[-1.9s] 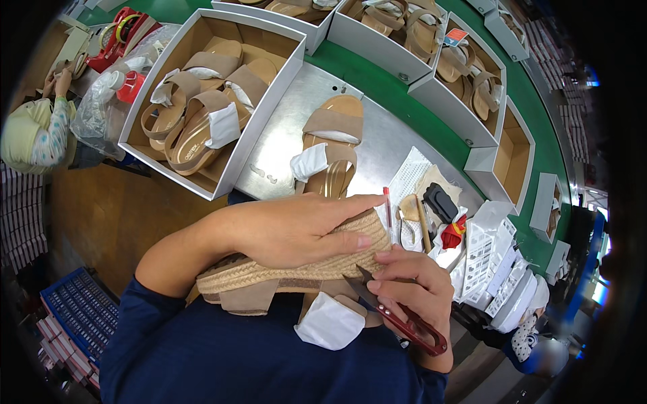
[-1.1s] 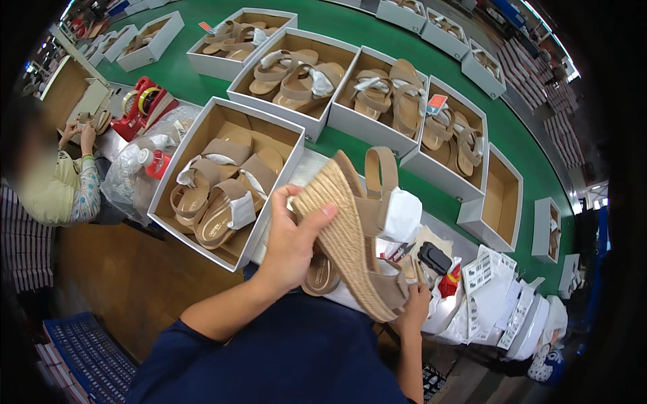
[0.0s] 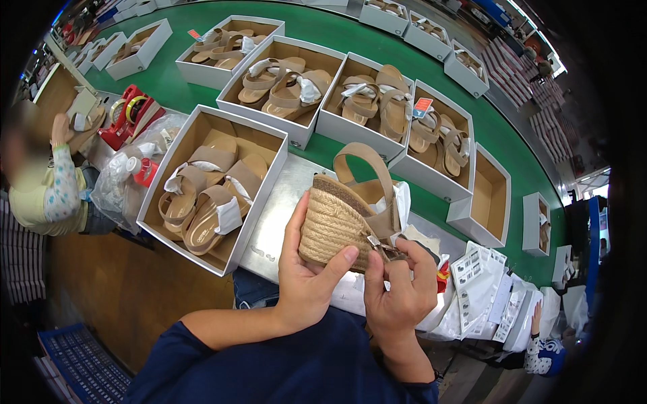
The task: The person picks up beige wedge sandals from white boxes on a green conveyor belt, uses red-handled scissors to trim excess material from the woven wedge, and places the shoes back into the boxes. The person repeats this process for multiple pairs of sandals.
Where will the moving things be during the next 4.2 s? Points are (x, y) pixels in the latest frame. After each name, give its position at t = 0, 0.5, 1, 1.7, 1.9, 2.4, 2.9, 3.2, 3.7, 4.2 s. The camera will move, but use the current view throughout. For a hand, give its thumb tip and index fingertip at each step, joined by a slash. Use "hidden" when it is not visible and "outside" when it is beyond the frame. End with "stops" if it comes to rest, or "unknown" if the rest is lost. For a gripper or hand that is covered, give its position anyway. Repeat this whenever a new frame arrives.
beige wedge sandal: (354, 217) (353, 226) (344, 219) (333, 212) (333, 213) (329, 210) (331, 214) (316, 224) (316, 250) (315, 257)
small metal nippers: (385, 250) (412, 247) (439, 243) (363, 242) (361, 242) (360, 240) (369, 245) (467, 230) (438, 236) hidden
left hand: (350, 250)/(308, 194) (339, 249)/(299, 194) (318, 230)/(292, 185) (325, 243)/(285, 191) (327, 244)/(284, 191) (330, 242)/(292, 181) (333, 239)/(301, 178) (309, 223)/(286, 175) (328, 218)/(331, 182) (330, 230)/(336, 188)
right hand: (368, 254)/(388, 270) (419, 240)/(425, 253) (428, 251)/(428, 266) (349, 245)/(371, 263) (349, 245)/(369, 261) (351, 251)/(369, 258) (366, 246)/(386, 260) (462, 240)/(456, 256) (434, 244)/(434, 260) (399, 250)/(401, 258)

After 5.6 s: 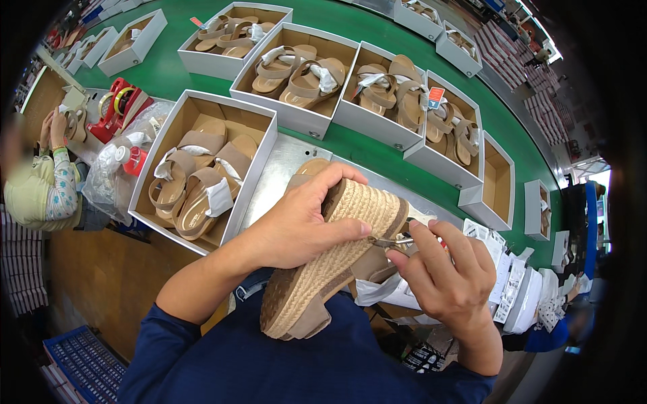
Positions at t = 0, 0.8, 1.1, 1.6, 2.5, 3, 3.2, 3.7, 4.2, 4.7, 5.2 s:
beige wedge sandal: (334, 261) (322, 251) (325, 253) (326, 253) (326, 250) (307, 238) (308, 235) (328, 235) (332, 238) (332, 242) (342, 242)
small metal nippers: (392, 242) (400, 243) (384, 236) (378, 231) (398, 239) (399, 247) (406, 251) (407, 258) (407, 258) (407, 258) hidden
left hand: (366, 232)/(367, 185) (349, 217)/(342, 176) (350, 222)/(344, 176) (351, 221)/(342, 173) (349, 228)/(345, 173) (328, 219)/(316, 165) (316, 207)/(303, 164) (327, 203)/(319, 160) (333, 200)/(336, 168) (343, 223)/(339, 168) (352, 214)/(349, 167)
right hand: (395, 251)/(422, 260) (399, 251)/(433, 261) (384, 248)/(419, 255) (381, 241)/(408, 245) (409, 242)/(436, 253) (391, 253)/(396, 259) (401, 261)/(406, 266) (383, 269)/(389, 266) (382, 269)/(387, 268) (394, 267)/(398, 264) (451, 227)/(439, 208)

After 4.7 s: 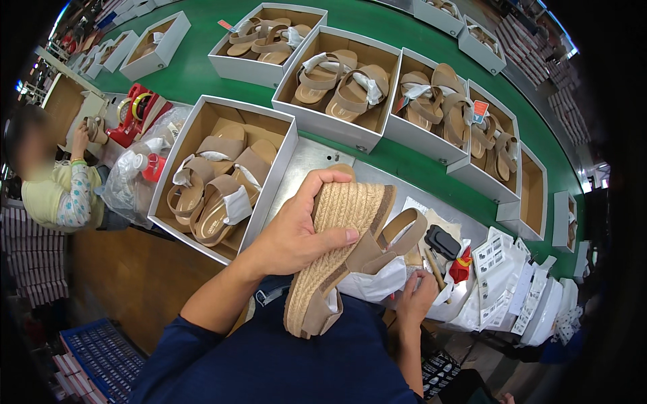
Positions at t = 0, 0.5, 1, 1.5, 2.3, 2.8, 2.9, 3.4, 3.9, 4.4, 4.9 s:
beige wedge sandal: (342, 256) (352, 256) (345, 273) (348, 276) (336, 270) (322, 267) (320, 268) (320, 267) (323, 266) (320, 266) (314, 264)
small white sticker: hidden hidden (425, 200) (410, 198) (411, 195) (417, 197) (413, 193) (423, 199) (426, 193) (423, 197) (421, 195)
left hand: (354, 236)/(350, 178) (361, 228)/(360, 177) (349, 252)/(365, 195) (344, 251)/(358, 197) (333, 250)/(343, 195) (327, 247)/(338, 193) (326, 244)/(336, 191) (324, 244)/(338, 188) (323, 249)/(342, 187) (323, 250)/(336, 189) (317, 249)/(334, 188)
right hand: (413, 276)/(418, 274) (470, 240)/(457, 218) (422, 198)/(368, 196) (412, 201)/(357, 204) (420, 195)/(347, 199) (423, 194)/(343, 200) (419, 193)/(342, 199) (428, 195)/(343, 197) (438, 191)/(347, 195) (428, 193)/(342, 196) (432, 194)/(339, 194)

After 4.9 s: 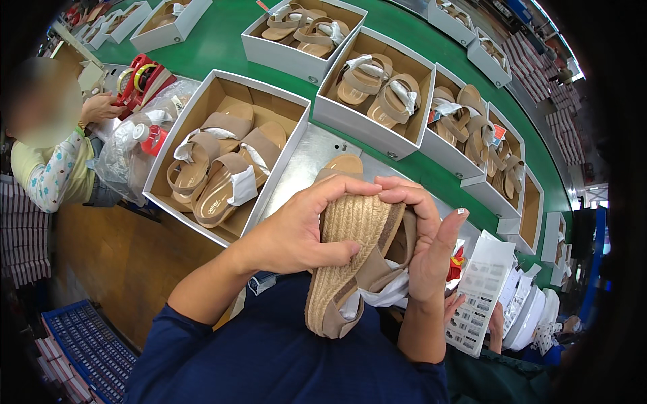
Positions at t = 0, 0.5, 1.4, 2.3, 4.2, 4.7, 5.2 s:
beige wedge sandal: (354, 265) (347, 262) (345, 260) (362, 249) (373, 187) (366, 177) (363, 174)
small metal nippers: hidden hidden hidden hidden (409, 224) (399, 214) (395, 214)
small white sticker: (462, 211) (452, 205) (356, 230) (332, 200) (327, 220) (328, 223) (330, 232)
left hand: (354, 250)/(375, 190) (349, 240)/(364, 188) (362, 227)/(358, 177) (354, 206)/(365, 175) (354, 199)/(313, 148) (353, 198)/(304, 140) (354, 205)/(297, 141)
right hand: (472, 212)/(383, 198) (462, 205)/(374, 196) (359, 243)/(363, 233) (422, 240)/(399, 232) (398, 228)/(422, 248) (387, 219)/(411, 240) (384, 219)/(407, 241)

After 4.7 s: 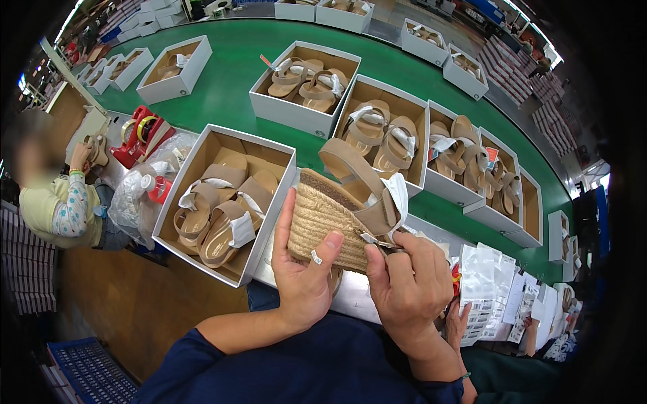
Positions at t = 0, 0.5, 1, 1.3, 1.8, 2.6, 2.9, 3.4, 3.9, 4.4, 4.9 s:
beige wedge sandal: (346, 214) (342, 212) (351, 226) (340, 220) (336, 218) (340, 236) (356, 233) (354, 225) (352, 229) (357, 229) (412, 242)
small metal nippers: (379, 242) (376, 243) (431, 231) (382, 246) (371, 245) (399, 260) hidden hidden hidden hidden hidden
small white sticker: (316, 258) (319, 265) (312, 258) (309, 263) (310, 262) (290, 222) (306, 217) (322, 209) (343, 202) (321, 193) hidden
left hand: (335, 234)/(291, 188) (336, 240)/(284, 190) (331, 238)/(294, 196) (329, 239)/(288, 195) (329, 240)/(285, 194) (305, 200)/(286, 171) (321, 198)/(306, 166) (336, 201)/(325, 146) (334, 201)/(332, 150) (350, 196)/(346, 155) (339, 290)/(339, 251)
right hand: (368, 248)/(394, 264) (365, 249)/(390, 265) (424, 237)/(439, 248) (369, 250)/(396, 263) (359, 251)/(385, 265) (402, 255)/(408, 263) (401, 268)/(392, 243) (356, 318)/(375, 248) (336, 319)/(371, 254) (362, 304)/(376, 246) (417, 245)/(383, 225)

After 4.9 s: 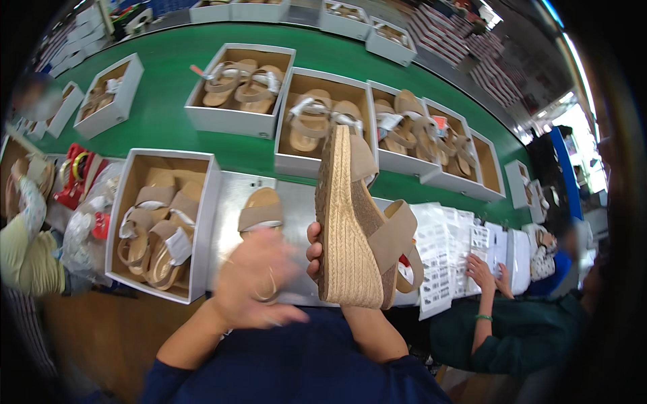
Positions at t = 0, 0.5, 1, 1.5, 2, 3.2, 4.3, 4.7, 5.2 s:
beige wedge sandal: (359, 224) (380, 222) (355, 228) (341, 232) (346, 240) (332, 236) (351, 200) (412, 163) (347, 155)
beige wedge sandal: (261, 230) (270, 244) (235, 222) (238, 232) (240, 241) (250, 237) (241, 197) (218, 141) (279, 146)
small white sticker: hidden hidden hidden hidden hidden hidden (209, 223) (219, 208) hidden
left hand: (289, 296)/(277, 255) (256, 234)/(243, 218) (234, 211)/(273, 203) (250, 222)/(287, 216) (239, 234)/(278, 236) (235, 234)/(228, 196) (233, 217)/(228, 158) (230, 184)/(173, 148) (242, 178)/(270, 159)
right hand: (366, 226)/(322, 214) (385, 233)/(342, 217) (356, 231)/(318, 220) (355, 232)/(301, 228) (369, 236)/(306, 249) (334, 243)/(338, 211) (373, 228)/(380, 176) (395, 205)/(433, 183) (361, 197)/(336, 176)

